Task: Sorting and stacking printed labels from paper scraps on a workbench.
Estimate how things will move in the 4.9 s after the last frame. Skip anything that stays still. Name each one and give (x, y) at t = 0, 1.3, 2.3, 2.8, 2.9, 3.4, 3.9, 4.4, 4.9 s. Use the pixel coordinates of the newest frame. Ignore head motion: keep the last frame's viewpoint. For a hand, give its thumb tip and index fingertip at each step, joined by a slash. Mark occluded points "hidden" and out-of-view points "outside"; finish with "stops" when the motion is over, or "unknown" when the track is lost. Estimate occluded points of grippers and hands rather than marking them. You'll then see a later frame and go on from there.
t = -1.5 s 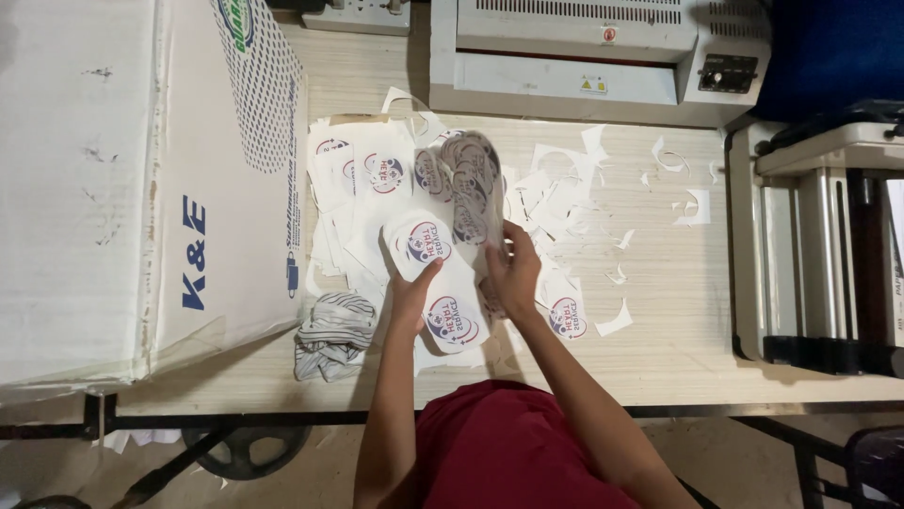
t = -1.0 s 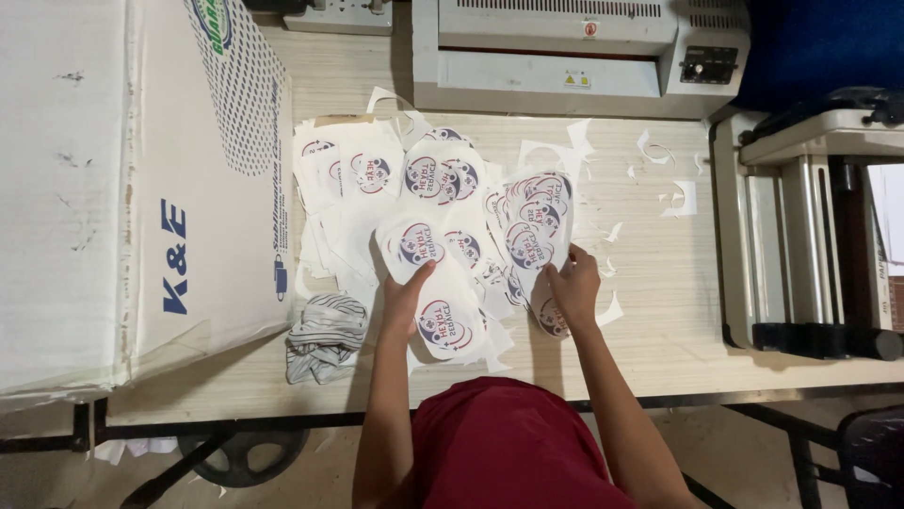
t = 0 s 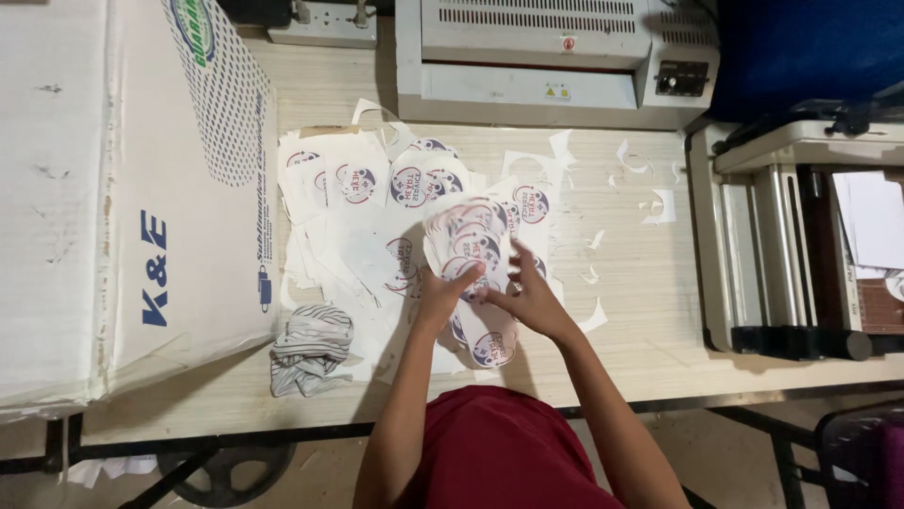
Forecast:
thick stack of oval printed labels: (472, 277) (513, 307) (501, 311) (519, 299) (539, 291) (556, 291) (555, 291) (513, 268) (483, 273)
left hand: (481, 268)/(470, 244) (480, 303)/(453, 284) (463, 295)/(445, 288) (474, 273)/(460, 274) (491, 265)/(482, 266) (515, 261)/(511, 266) (514, 258)/(510, 263) (510, 265)/(495, 244) (485, 266)/(465, 248)
right hand: (482, 289)/(504, 245) (551, 323)/(573, 285) (535, 298)/(561, 283) (569, 279)/(569, 278) (594, 276)/(595, 275) (611, 279)/(605, 283) (545, 309)/(557, 248) (506, 280)/(517, 241) (496, 287)/(509, 239)

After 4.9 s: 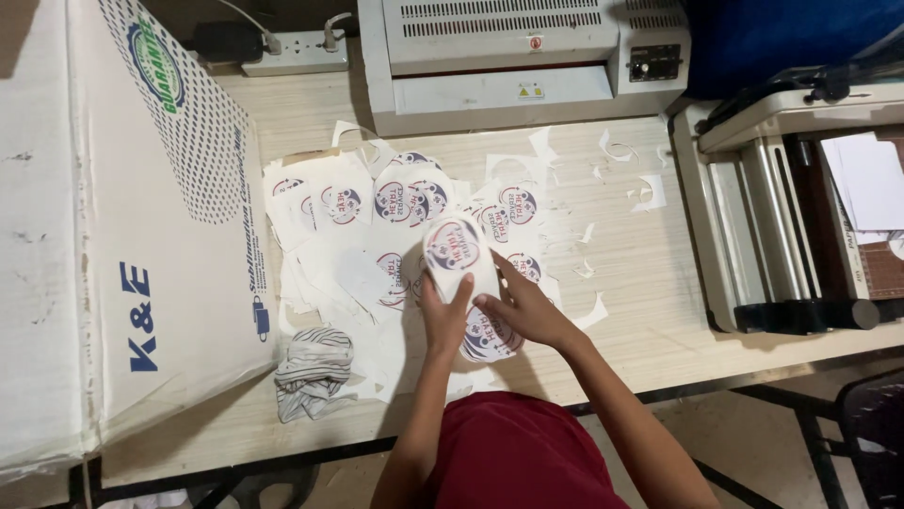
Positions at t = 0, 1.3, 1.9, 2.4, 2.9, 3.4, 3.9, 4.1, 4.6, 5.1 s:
thick stack of oval printed labels: (469, 283) (424, 294) (428, 286) (446, 287) (459, 296) (477, 279) (549, 247) (620, 237) (664, 243) (655, 240)
white paper scraps: (537, 173) (555, 194) (552, 192) (508, 204) (529, 231) (512, 208) stops
left hand: (470, 276)/(450, 259) (424, 277)/(405, 264) (428, 272)/(408, 255) (446, 274)/(432, 259) (461, 282)/(443, 265) (479, 265)/(452, 247) (559, 233)/(533, 218) (563, 249)/(531, 212) (436, 271)/(403, 240) (415, 270)/(371, 249)
right hand: (482, 296)/(491, 246) (567, 191)/(605, 167) (578, 161)/(611, 133) (489, 217)/(500, 184) (539, 274)/(573, 245) (526, 289)/(539, 258) (568, 280)/(562, 272) (637, 274)/(644, 260) (668, 275)/(706, 264) (458, 287)/(494, 259)

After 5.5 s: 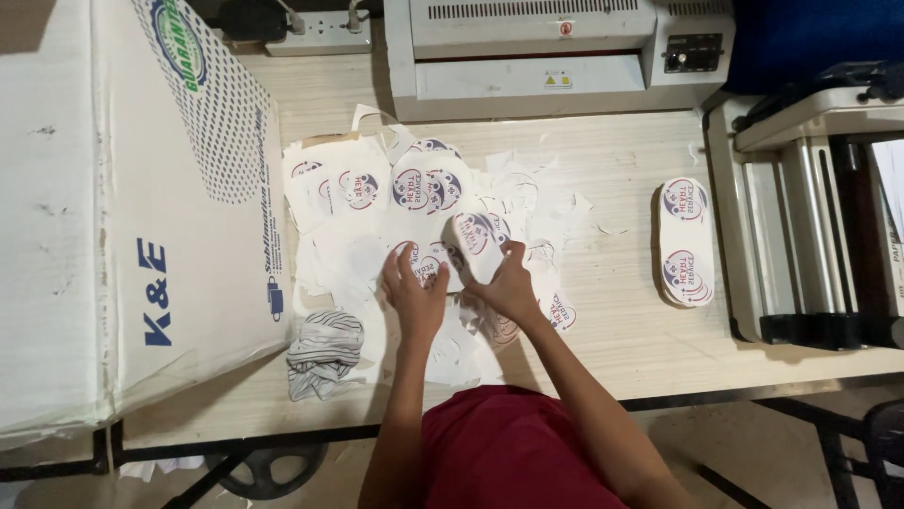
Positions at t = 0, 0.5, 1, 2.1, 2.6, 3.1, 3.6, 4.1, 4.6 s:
stack of long printed labels: (483, 269) (433, 250) (432, 293) (453, 284) (390, 242) (435, 281) (467, 292) (475, 262) (463, 245)
left hand: (446, 270)/(410, 245) (421, 226)/(449, 213) (442, 274)/(445, 267) (456, 256)/(463, 254) (399, 216)/(397, 208) (433, 261)/(429, 255) (461, 271)/(459, 266) (477, 262)/(450, 252) (468, 259)/(451, 240)
right hand: (466, 291)/(505, 247) (460, 280)/(492, 214) (484, 277)/(521, 248) (478, 245)/(488, 225) (448, 227)/(465, 227) (476, 282)/(502, 247) (486, 294)/(510, 270) (485, 280)/(490, 262) (490, 267)/(506, 236)

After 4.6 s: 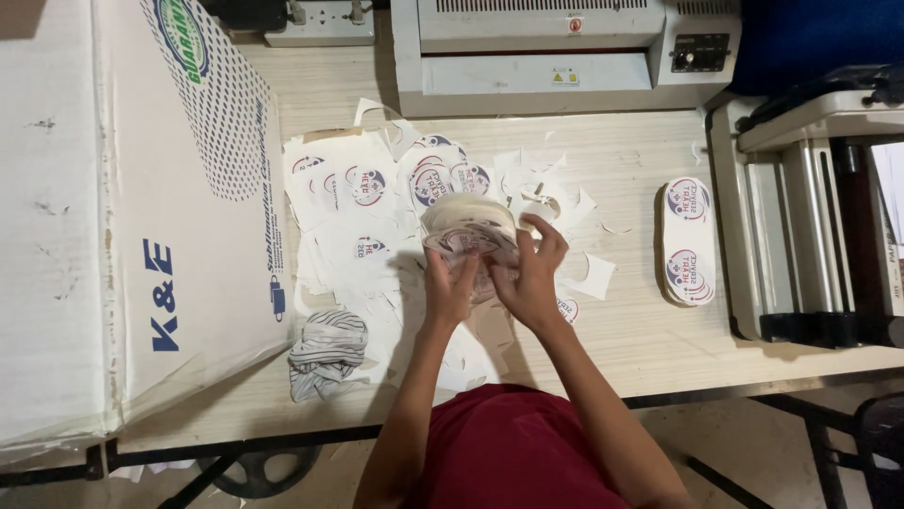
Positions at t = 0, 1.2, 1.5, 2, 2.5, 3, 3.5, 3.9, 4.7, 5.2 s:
stack of long printed labels: (470, 240) (462, 237) (450, 257) (433, 243) (420, 242) (428, 253) (454, 239) (487, 268) (534, 302) (544, 303)
square-cut label with round logo: hidden hidden hidden hidden hidden hidden hidden hidden (593, 280) (595, 256)
left hand: (473, 255)/(455, 235) (473, 233)/(442, 211) (435, 230)/(410, 218) (393, 230)/(396, 223) (383, 230)/(371, 229) (390, 235)/(380, 227) (460, 244)/(416, 215) (481, 251)/(472, 227) (516, 294)/(487, 278) (522, 315)/(492, 282)
right hand: (495, 263)/(513, 231) (485, 263)/(500, 215) (472, 288)/(482, 258) (471, 304)/(487, 281) (492, 261)/(491, 260) (518, 246)/(532, 222) (461, 277)/(490, 231) (491, 272)/(511, 229) (555, 323)/(574, 271) (552, 319)/(634, 273)

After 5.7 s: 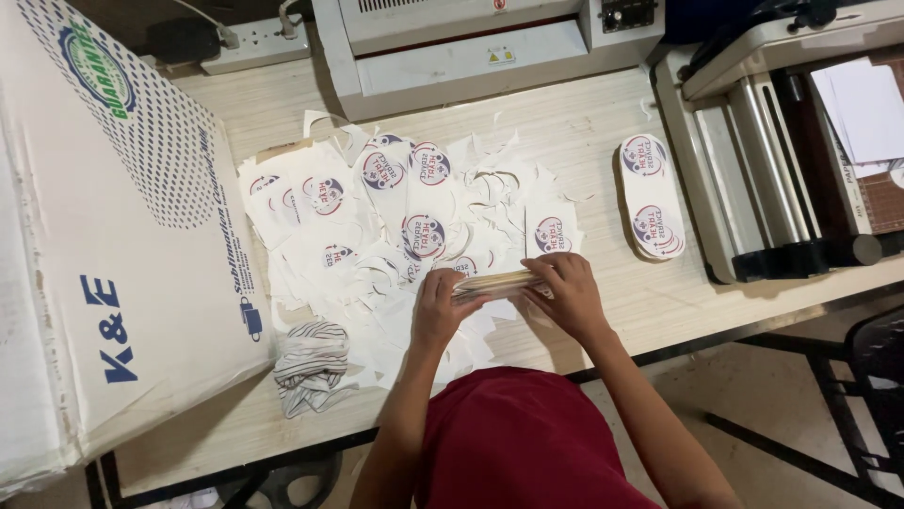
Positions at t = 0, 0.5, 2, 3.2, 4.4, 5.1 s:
stack of long printed labels: (499, 284) (506, 242) (636, 194) stops
thin stack of printed labels: (427, 201) (427, 201) (431, 207) (480, 216) (451, 199) (465, 215)
left hand: (487, 298)/(460, 277) (474, 255)/(440, 240) (424, 227)/(392, 197) (411, 228)/(396, 213) (427, 210)/(393, 180) (399, 230)/(344, 227)
right hand: (525, 291)/(528, 260) (541, 253)/(540, 232) (428, 221)/(441, 201) (486, 218)/(490, 217) (461, 215)/(463, 199) (473, 227)/(478, 196)

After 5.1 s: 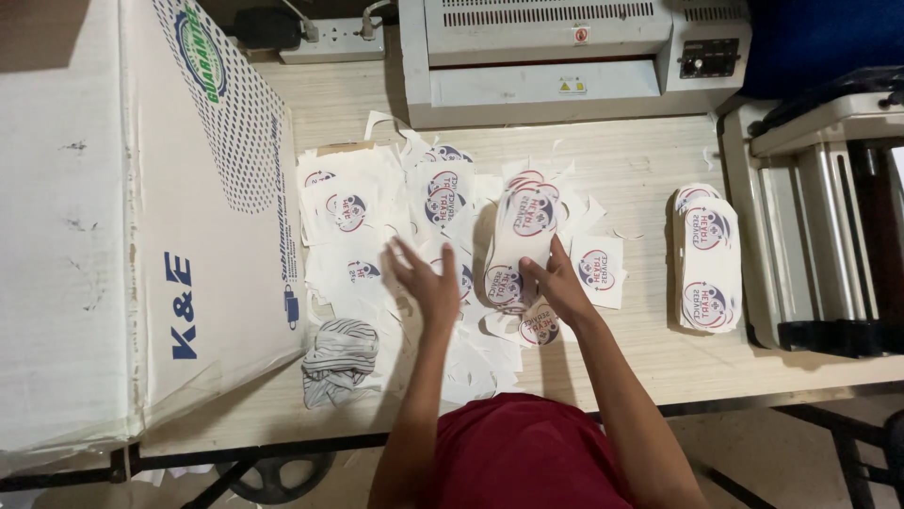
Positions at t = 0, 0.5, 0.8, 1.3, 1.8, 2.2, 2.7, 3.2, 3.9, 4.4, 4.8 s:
thin stack of printed labels: (518, 246) (479, 248) (477, 264) (502, 268) (503, 272) (497, 272) (758, 236) (731, 275) stops
loose printed label sheets: (444, 212) (444, 212) (444, 212) (444, 212) (444, 212) (444, 212) (444, 212) (444, 212) (422, 208) (433, 226) (480, 209)
left hand: (448, 248)/(394, 235) (485, 252)/(483, 240) (417, 246)/(398, 229) (470, 257)/(463, 260) (460, 260)/(460, 258) (444, 237)/(449, 255) (431, 219)/(432, 209) (423, 229)/(395, 207) (391, 236)/(382, 206) (393, 238)/(381, 212) (406, 239)/(395, 209)
right hand: (523, 259)/(532, 227) (504, 280)/(514, 237) (523, 276)/(513, 255) (530, 277)/(541, 244) (541, 253)/(539, 252) (533, 290)/(530, 265) (749, 284)/(774, 269) (658, 262)/(718, 255) (430, 232)/(439, 165) (436, 243)/(433, 204) (516, 204)/(524, 183)

